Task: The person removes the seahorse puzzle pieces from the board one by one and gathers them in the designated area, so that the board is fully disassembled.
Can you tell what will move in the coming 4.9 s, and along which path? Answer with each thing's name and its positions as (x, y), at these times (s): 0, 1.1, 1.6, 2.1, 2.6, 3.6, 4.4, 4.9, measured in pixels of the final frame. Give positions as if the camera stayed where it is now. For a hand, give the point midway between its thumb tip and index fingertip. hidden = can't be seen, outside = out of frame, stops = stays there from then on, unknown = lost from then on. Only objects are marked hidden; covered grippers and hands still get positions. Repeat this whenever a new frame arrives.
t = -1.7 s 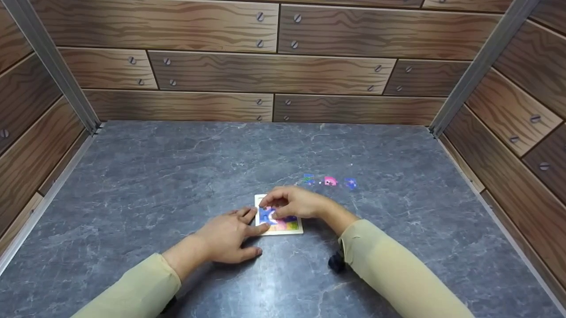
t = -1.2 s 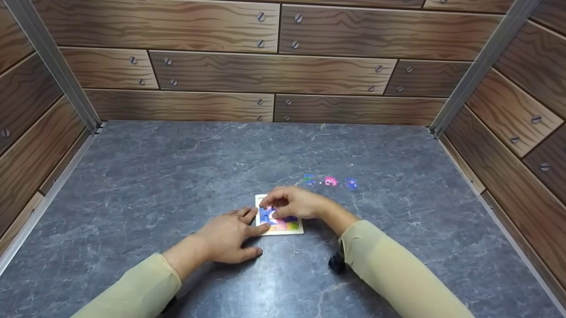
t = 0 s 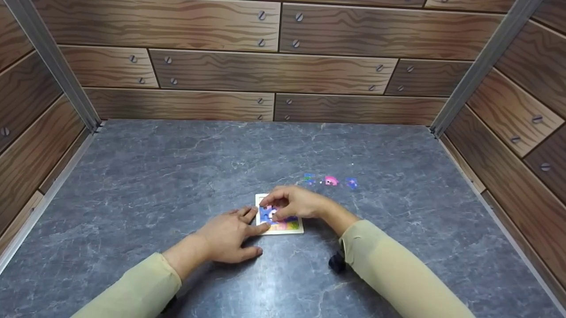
blue puzzle piece with white patch: (268, 214) (267, 211) (265, 208) (265, 203) (283, 193) (312, 193) stops
right hand: (276, 216) (276, 212) (276, 208) (278, 203) (293, 197) (323, 198) stops

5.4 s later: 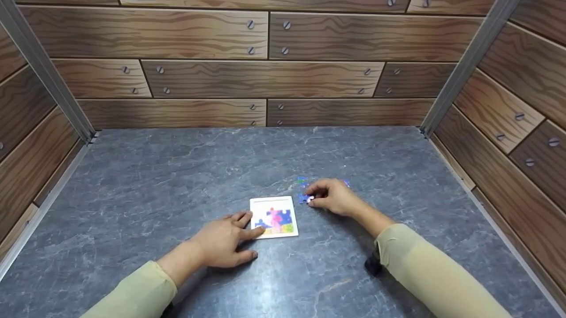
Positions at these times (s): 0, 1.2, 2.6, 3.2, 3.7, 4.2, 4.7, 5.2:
right hand: (315, 203) (315, 202) (301, 205) (287, 210) (284, 216) stops

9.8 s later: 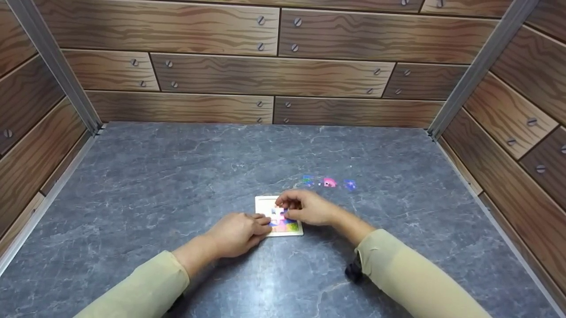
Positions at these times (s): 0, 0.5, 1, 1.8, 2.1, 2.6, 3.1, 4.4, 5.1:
pink seahorse body puzzle piece: (279, 213) (279, 213) (280, 213) (279, 212) (279, 208) (293, 196) (315, 192) (332, 199) (331, 199)
right hand: (289, 214) (288, 216) (287, 216) (288, 213) (288, 208) (303, 199) (324, 194) (342, 202) (341, 201)

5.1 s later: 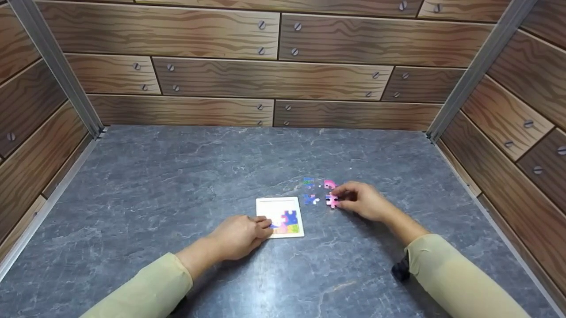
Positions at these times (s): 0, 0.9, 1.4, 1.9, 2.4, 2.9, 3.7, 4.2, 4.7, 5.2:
left hand: (279, 238) (279, 238) (279, 238) (279, 238) (279, 237) (280, 238) (281, 237) (282, 228) (288, 233) (292, 236)
right hand: (341, 203) (341, 204) (341, 204) (340, 204) (339, 201) (315, 206) (295, 219) stops

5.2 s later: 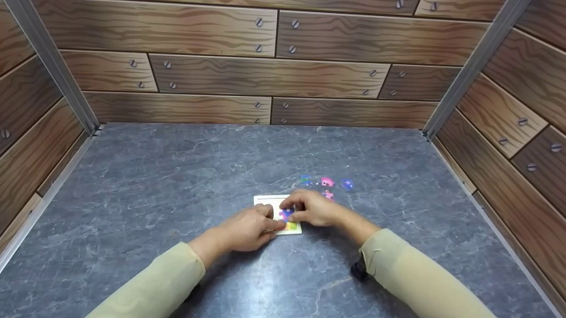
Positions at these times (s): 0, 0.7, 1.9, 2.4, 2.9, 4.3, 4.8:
blue puzzle piece with pink tab: (287, 215) (287, 214) (287, 213) (287, 213) (287, 214) (302, 199) (323, 193)
right hand: (293, 216) (294, 217) (294, 217) (293, 217) (295, 217) (310, 201) (333, 197)

